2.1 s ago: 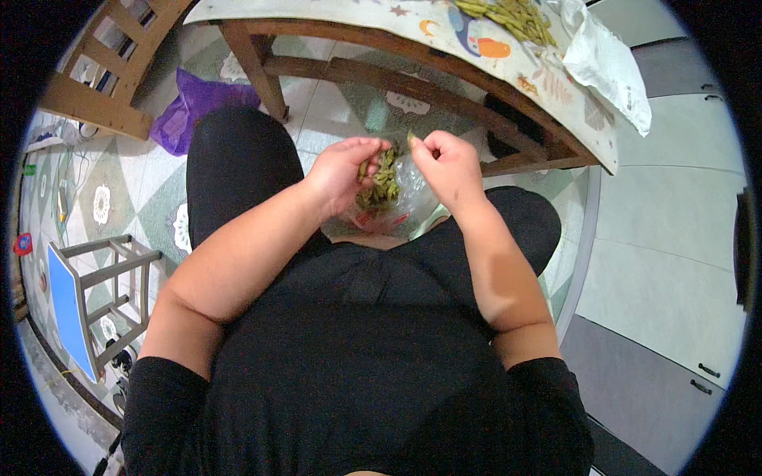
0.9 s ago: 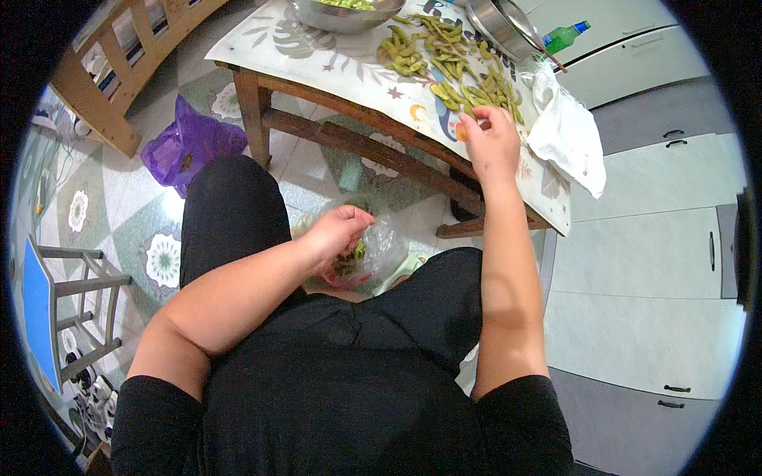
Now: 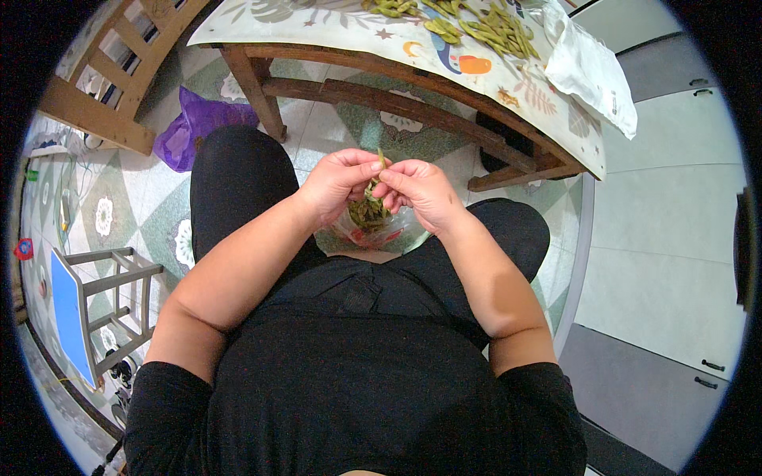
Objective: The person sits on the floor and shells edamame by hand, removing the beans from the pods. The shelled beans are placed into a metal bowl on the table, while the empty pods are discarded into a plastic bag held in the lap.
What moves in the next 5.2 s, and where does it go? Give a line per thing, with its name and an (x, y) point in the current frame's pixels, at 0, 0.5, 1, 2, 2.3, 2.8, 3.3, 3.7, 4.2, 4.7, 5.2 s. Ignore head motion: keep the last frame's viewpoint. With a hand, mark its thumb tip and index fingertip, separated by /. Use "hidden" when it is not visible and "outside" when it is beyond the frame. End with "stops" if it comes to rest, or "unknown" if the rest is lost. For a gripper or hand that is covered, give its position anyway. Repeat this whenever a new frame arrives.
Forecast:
green edamame pod: (441, 31) (441, 31) (441, 31) (441, 31) (441, 31) (441, 31) (441, 31) (438, 28) (397, 112) (385, 164) (376, 165)
left hand: (378, 163)/(384, 165) (374, 161)/(372, 171) (368, 155)/(367, 164) (378, 164)/(378, 169) (374, 163)/(374, 166) (370, 158)/(382, 155) (361, 149)/(360, 170) (374, 163)/(384, 165) (372, 141)/(383, 134) (380, 156)/(388, 152) (371, 161)/(374, 162)
right hand: (386, 173)/(381, 180) (379, 170)/(371, 184) (377, 173)/(380, 181) (383, 173)/(389, 178) (381, 172)/(389, 176) (395, 158)/(398, 169) (418, 148)/(421, 149) (452, 35)/(456, 28) (412, 113)/(409, 116) (393, 160)/(386, 171) (379, 169)/(374, 184)

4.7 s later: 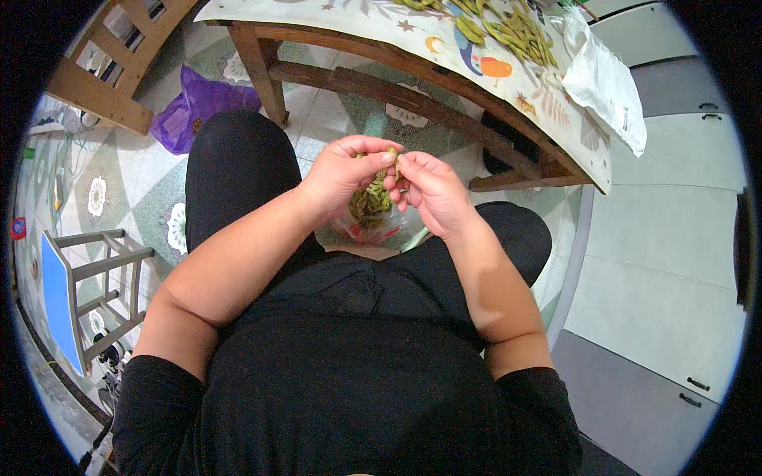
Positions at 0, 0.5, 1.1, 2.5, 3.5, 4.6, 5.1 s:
green edamame pod: hidden hidden hidden (484, 33) (390, 165) stops
left hand: (392, 153)/(399, 149) (380, 158)/(383, 158) (384, 154)/(395, 151) (370, 143)/(375, 154) (389, 155)/(387, 156) (385, 155)/(387, 157) (387, 152)/(384, 162)
right hand: (404, 159)/(396, 170) (388, 166)/(382, 182) (397, 158)/(393, 176) (485, 38)/(491, 38) (392, 180)/(390, 175) (396, 165)/(390, 171) (389, 173)/(398, 178)

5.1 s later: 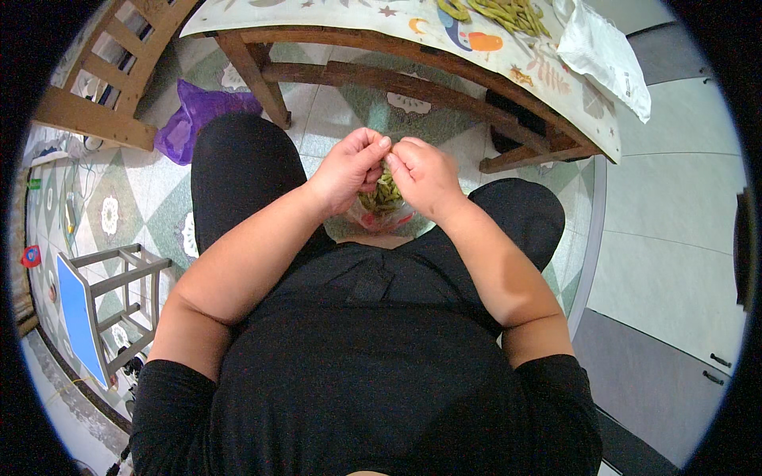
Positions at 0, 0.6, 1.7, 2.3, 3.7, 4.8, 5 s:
green edamame pod: (388, 150) (392, 140) (389, 140) (394, 128) (386, 148) (390, 155) (406, 139)
left hand: (386, 138)/(384, 149) (377, 133)/(385, 137) (382, 141)/(387, 141) (382, 136)/(386, 137) (392, 155)/(391, 151) (383, 154)/(389, 158) (370, 140)/(384, 145)
right hand: (390, 159)/(400, 164) (400, 138)/(398, 152) (394, 148)/(394, 153) (406, 135)/(402, 143) (402, 144)/(404, 151) (389, 157)/(387, 143) (399, 146)/(404, 136)

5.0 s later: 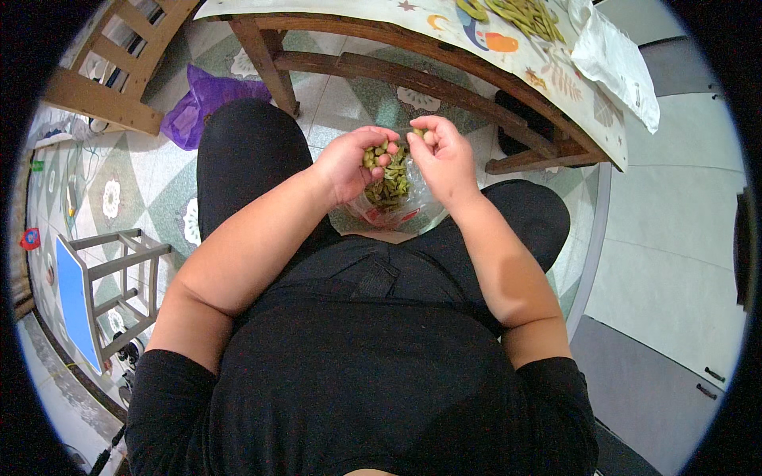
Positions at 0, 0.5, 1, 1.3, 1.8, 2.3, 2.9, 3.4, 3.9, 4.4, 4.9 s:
pile of edamame pods: (517, 15) (517, 15) (517, 15) (517, 15) (517, 15) (517, 15) (517, 15) outside (468, 5) (455, 0) outside
handful of shelled beans: (374, 157) (377, 138) (371, 132) outside outside hidden hidden hidden hidden hidden hidden
left hand: (381, 132)/(394, 137) (359, 104)/(402, 106) (356, 107)/(396, 104) outside outside outside (448, 25)/outside (426, 40)/(436, 17) (419, 46)/(428, 32) (420, 39)/(426, 29) (428, 58)/(431, 44)
right hand: (410, 139)/(415, 130) (428, 124)/(425, 120) (395, 165)/(387, 141) (408, 153)/(406, 129) (382, 162)/(374, 155) (375, 178)/(369, 182) (539, 47)/(542, 39) outside outside outside outside

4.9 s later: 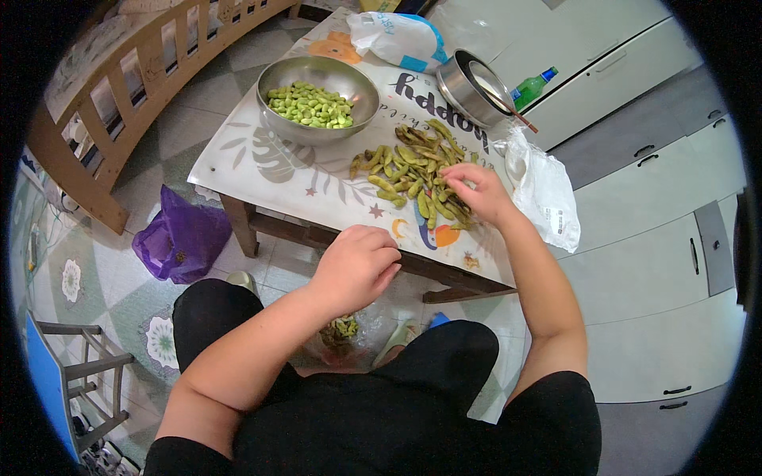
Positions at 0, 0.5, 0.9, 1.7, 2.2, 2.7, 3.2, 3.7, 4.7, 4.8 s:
green edamame pod: hidden (436, 157) (452, 162) (410, 324) (421, 334) (388, 314) (372, 312) (385, 313) (386, 302) (393, 302)
left hand: (392, 269)/(396, 258) (400, 270)/(404, 260) (410, 262)/(412, 252) (410, 320)/(412, 316) (414, 318)/(418, 321) (390, 302)/(396, 306) (368, 298)/(379, 302) (376, 296)/(376, 301) (365, 308)/(373, 308) (371, 317)/(378, 316)
right hand: (454, 182)/(448, 175) (440, 164)/(439, 156) (457, 173)/(454, 165) (411, 326)/(401, 330) (425, 329)/(417, 339) (393, 319)/(391, 315) (381, 315)/(381, 312) (388, 308)/(383, 319) (404, 306)/(395, 316) (401, 307)/(392, 316)

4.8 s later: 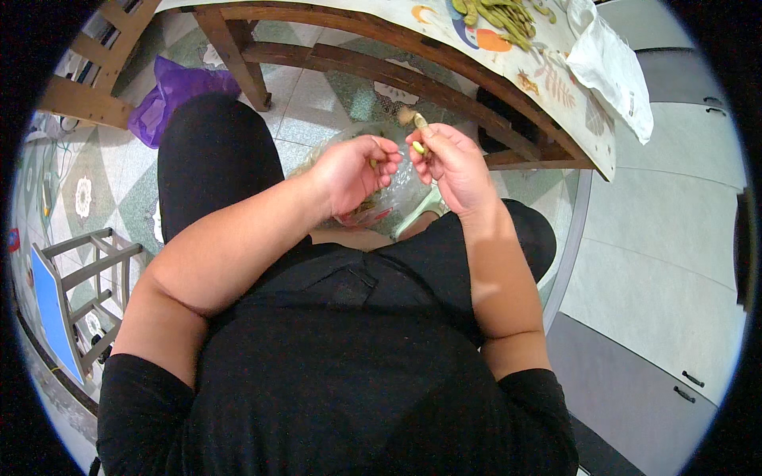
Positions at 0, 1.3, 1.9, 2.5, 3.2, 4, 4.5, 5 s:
pile of edamame pods: (500, 17) (500, 17) (500, 17) (500, 17) (500, 17) (500, 17) (500, 17) outside
dark brownish edamame pod: hidden outside outside outside (409, 146) hidden hidden hidden
small yellowish edamame pod: hidden hidden hidden hidden hidden outside (474, 23) hidden
left hand: (385, 145)/(396, 146) (361, 121)/(370, 129) (366, 115)/(375, 122) (369, 117)/(377, 124) (360, 115)/(368, 119) (368, 102)/(375, 109) (359, 101)/(365, 107) (364, 108)/(372, 113)
right hand: (427, 129)/(413, 142) outside outside outside (442, 140)/(437, 132) outside (480, 22)/(472, 19) outside

